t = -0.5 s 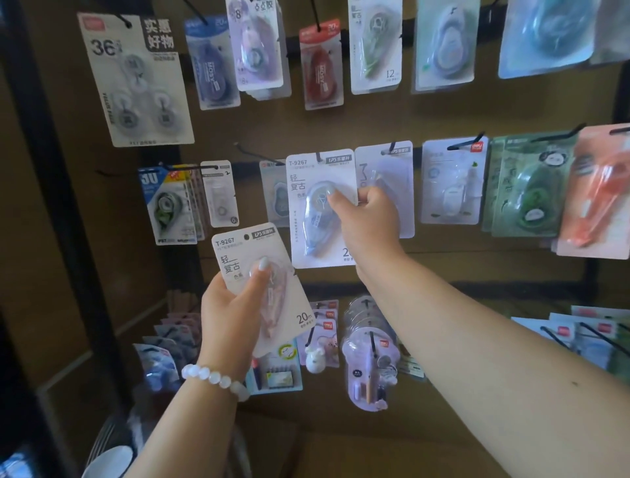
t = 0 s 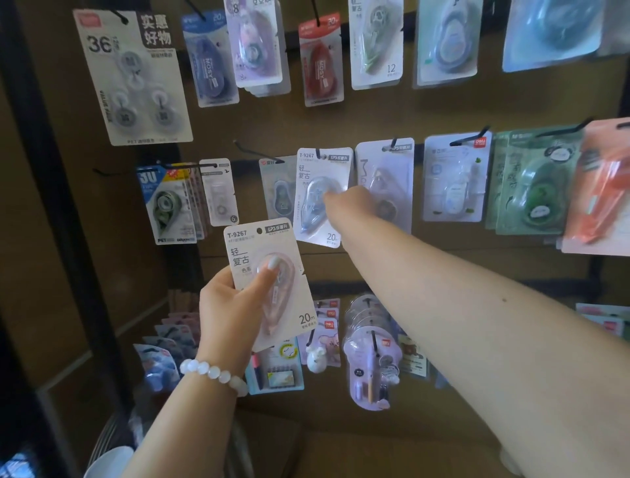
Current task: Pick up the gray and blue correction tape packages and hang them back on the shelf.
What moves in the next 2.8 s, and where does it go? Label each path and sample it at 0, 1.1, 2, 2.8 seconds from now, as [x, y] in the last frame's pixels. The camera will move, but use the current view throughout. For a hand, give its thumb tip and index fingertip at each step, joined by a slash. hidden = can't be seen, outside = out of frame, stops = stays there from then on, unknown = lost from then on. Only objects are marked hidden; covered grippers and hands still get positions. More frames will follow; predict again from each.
pinkish-gray correction tape package: [271, 283] [318, 209] [320, 207] [325, 195]
left hand: [275, 261]/[272, 263] [320, 201]/[280, 183] [314, 194]/[287, 167] [324, 219]/[313, 169]
right hand: [331, 185]/[346, 197] [354, 184]/[346, 193] [358, 185]/[349, 165] [325, 173]/[338, 167]

